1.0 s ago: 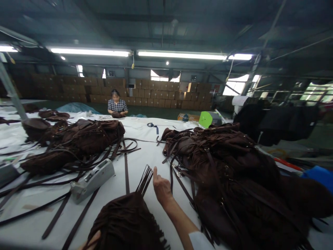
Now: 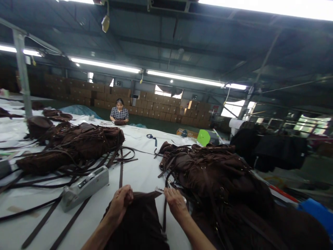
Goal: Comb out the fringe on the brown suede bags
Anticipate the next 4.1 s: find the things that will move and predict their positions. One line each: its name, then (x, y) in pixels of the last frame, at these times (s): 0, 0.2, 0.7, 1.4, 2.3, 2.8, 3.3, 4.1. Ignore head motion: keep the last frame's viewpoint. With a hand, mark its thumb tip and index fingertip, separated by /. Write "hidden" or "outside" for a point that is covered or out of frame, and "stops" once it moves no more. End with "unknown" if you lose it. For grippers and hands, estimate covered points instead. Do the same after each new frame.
brown suede fringed bag: (139, 222) (136, 224) (134, 227) (126, 228) (120, 231) (119, 228) (120, 236) (123, 241)
light-colored comb: (161, 190) (157, 186) (158, 196) (163, 192) (160, 190) (147, 195) (148, 211) (147, 206)
left hand: (133, 186)/(131, 197) (146, 190)/(144, 182) (150, 199)/(147, 213) (143, 188)/(143, 196) (136, 193)/(135, 202) (134, 197)/(134, 205) (134, 195)/(138, 182) (122, 224)/(118, 230)
right hand: (169, 194)/(164, 188) (167, 191)/(162, 183) (164, 191)/(161, 189) (163, 200)/(159, 193) (162, 198)/(160, 188) (153, 204)/(150, 196) (149, 215)/(146, 213) (148, 221)/(151, 204)

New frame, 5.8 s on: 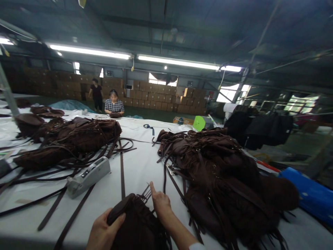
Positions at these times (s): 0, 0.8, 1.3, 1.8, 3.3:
brown suede fringed bag: (136, 224) (129, 221) (129, 221) (129, 221) (112, 208)
light-colored comb: (150, 186) (145, 191) (166, 187) (148, 208) (144, 194)
left hand: (126, 210)/(125, 213) (124, 202)/(124, 204) unknown
right hand: (160, 197)/(153, 181) (150, 204)/(149, 189) (172, 193)/(167, 184) (157, 220)/(148, 203) (148, 204)/(146, 195)

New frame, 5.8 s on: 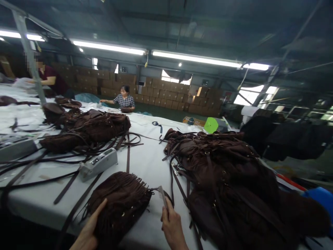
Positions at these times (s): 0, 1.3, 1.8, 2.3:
brown suede fringed bag: (120, 205) (119, 199) (111, 199) (117, 202)
light-colored comb: (163, 197) (175, 178) (142, 202) (166, 187)
left hand: (113, 203)/(119, 203) (110, 206)/(106, 195) (111, 200)/(114, 197) (111, 207)/(110, 200)
right hand: (165, 206)/(163, 196) (177, 187)/(176, 180) (147, 225)/(142, 200) (176, 203)/(171, 186)

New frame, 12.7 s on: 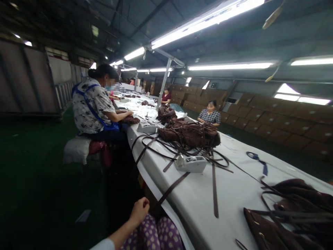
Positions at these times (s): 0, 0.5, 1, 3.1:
left hand: (147, 204)/(150, 204) (134, 210)/(137, 210) (145, 199)/(143, 203) (226, 219)/(228, 209)

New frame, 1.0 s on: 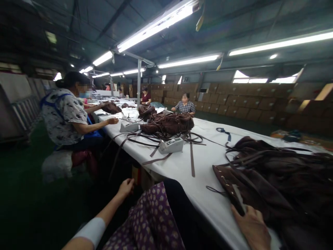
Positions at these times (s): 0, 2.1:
light-colored comb: (238, 199) (243, 193)
left hand: (134, 177)/(134, 181) (197, 171)/(198, 165)
right hand: (235, 203)/(242, 205) (244, 194)/(250, 195)

